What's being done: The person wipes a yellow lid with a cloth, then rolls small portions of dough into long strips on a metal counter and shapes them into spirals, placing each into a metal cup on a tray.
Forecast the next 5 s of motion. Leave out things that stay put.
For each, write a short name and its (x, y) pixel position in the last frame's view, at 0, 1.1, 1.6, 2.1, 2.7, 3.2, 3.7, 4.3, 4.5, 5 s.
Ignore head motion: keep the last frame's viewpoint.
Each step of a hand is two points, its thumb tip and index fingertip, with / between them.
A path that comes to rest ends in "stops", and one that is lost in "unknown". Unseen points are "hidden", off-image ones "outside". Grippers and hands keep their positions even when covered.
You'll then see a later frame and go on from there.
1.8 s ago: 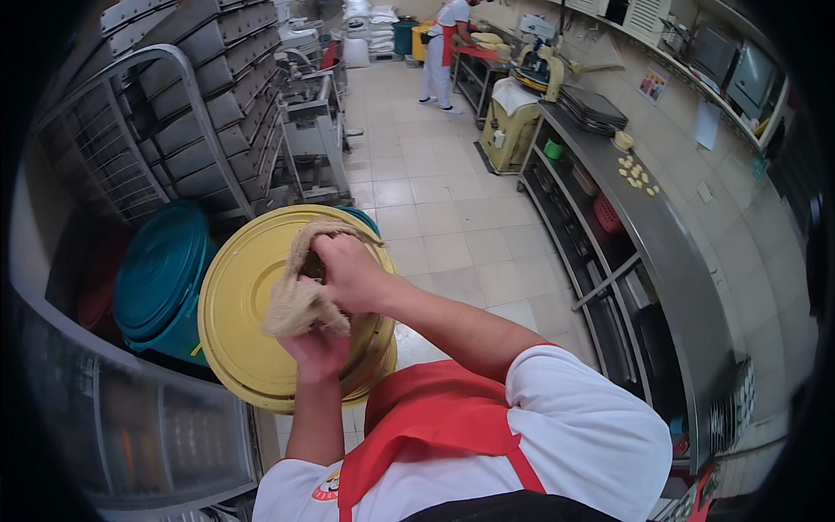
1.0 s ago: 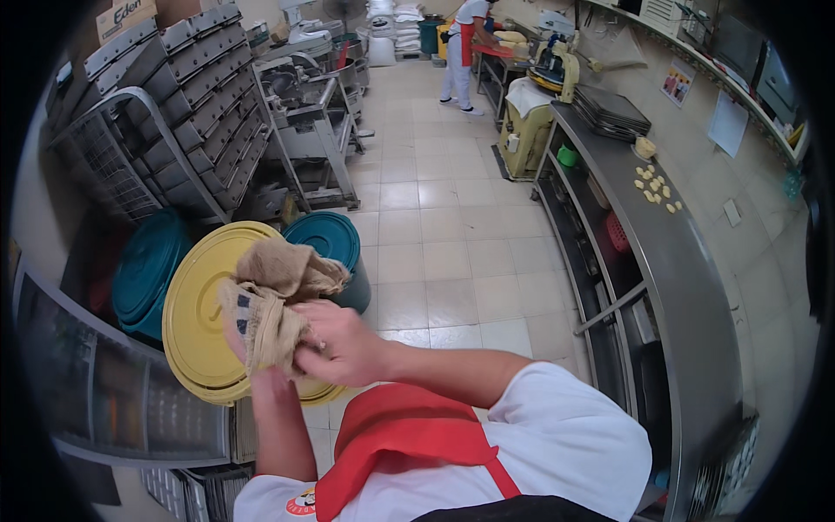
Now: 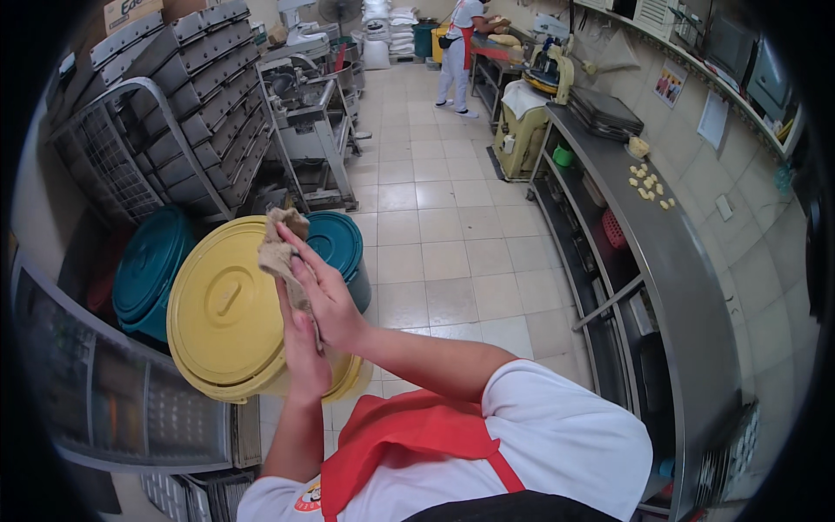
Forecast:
beige cloth: (283, 256) (225, 300) stops
left hand: (276, 308)/(276, 267) (415, 192)/(406, 169) (388, 194)/(379, 194) (397, 134)/(391, 135) (379, 142)/(373, 147) (406, 101)/(403, 104) (443, 116)/(443, 121) (446, 138)/(443, 140) (478, 148)/(477, 150) (561, 202)/(567, 212)
right hand: (290, 266)/(277, 229) (483, 218)/(484, 212) (493, 202)/(497, 204) (495, 194)/(498, 203) (482, 103)/(486, 107) (467, 140)/(469, 147) (420, 195)/(417, 201) (480, 171)/(482, 180) (517, 101)/(512, 105) (541, 29)/(533, 36)

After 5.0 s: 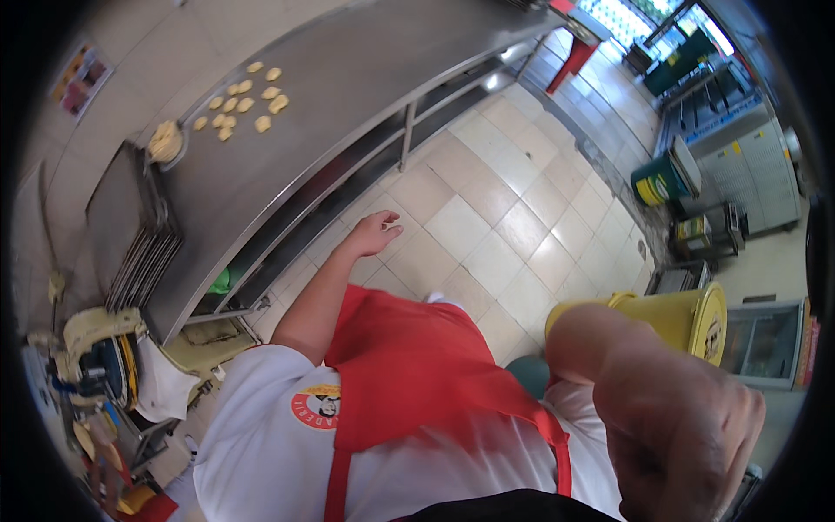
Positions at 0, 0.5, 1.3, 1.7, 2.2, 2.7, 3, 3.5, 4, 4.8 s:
left hand: (399, 232)/(393, 220) (332, 257)/(328, 266) (502, 47)/(495, 44) (458, 45)/(439, 33) (505, 35)/(490, 33) (520, 42)/(505, 49) (533, 131)/(523, 146) (571, 212)/(575, 213) (384, 82)/(366, 83) (414, 52)/(393, 46)
right hand: outside/(651, 483) (719, 114)/(723, 152) (548, 91)/(551, 87) (509, 31)/(510, 21) (412, 7)/outside (439, 37)/(423, 33) (470, 25)/(460, 16) (479, 61)/(458, 52) (376, 83)/(354, 88) (469, 23)/(472, 15)

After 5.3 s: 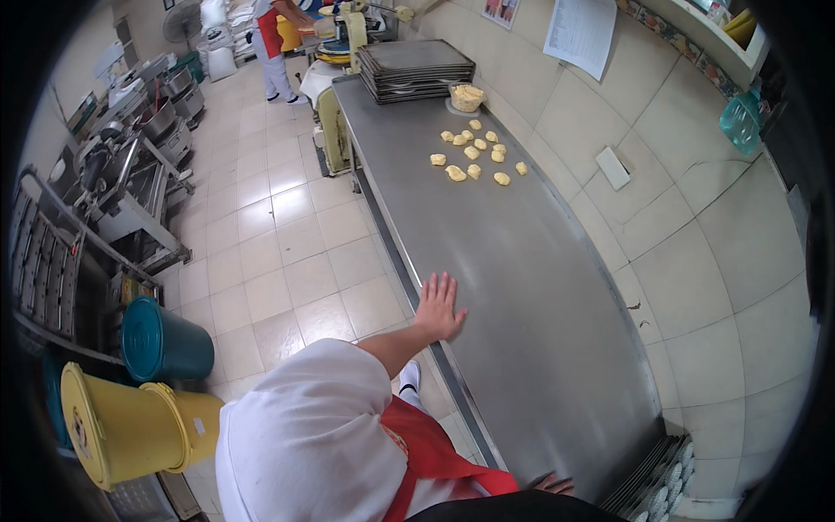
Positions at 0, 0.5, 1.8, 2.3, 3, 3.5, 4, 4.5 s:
left hand: (465, 311)/(452, 279) (497, 342)/(477, 306) (495, 341)/(478, 305) unknown

